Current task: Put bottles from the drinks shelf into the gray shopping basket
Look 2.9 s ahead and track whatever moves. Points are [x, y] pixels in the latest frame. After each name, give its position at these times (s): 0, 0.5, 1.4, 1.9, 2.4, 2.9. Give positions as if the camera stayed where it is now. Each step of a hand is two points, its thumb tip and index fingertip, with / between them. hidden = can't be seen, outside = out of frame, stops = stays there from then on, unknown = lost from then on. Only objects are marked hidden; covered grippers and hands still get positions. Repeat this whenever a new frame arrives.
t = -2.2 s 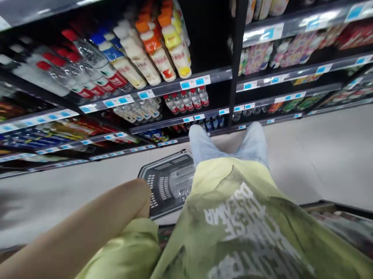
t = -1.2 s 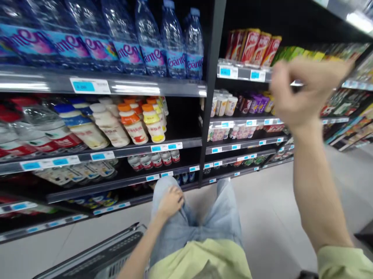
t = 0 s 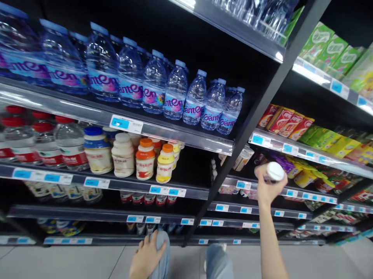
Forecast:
white and yellow drink cup: [273, 173] outside outside outside outside outside
left hand: [161, 241]/[156, 231] outside/[198, 265] outside outside outside outside
right hand: [257, 173]/[279, 171] outside/[209, 271] unknown

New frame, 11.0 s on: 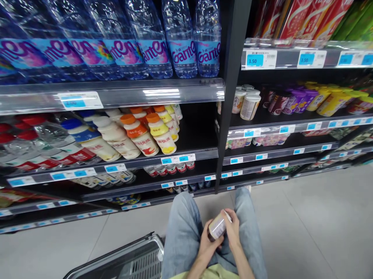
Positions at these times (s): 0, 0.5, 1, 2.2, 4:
white and yellow drink cup: [219, 226] [217, 223] [222, 226] [210, 235] outside
left hand: [223, 236]/[215, 222] [207, 222]/[219, 243] [214, 223]/[215, 249] [211, 223]/[208, 220] outside
right hand: [223, 211]/[224, 212] [214, 221]/[220, 209] [218, 213]/[224, 207] [208, 243]/[210, 216] [218, 248]/[214, 241]

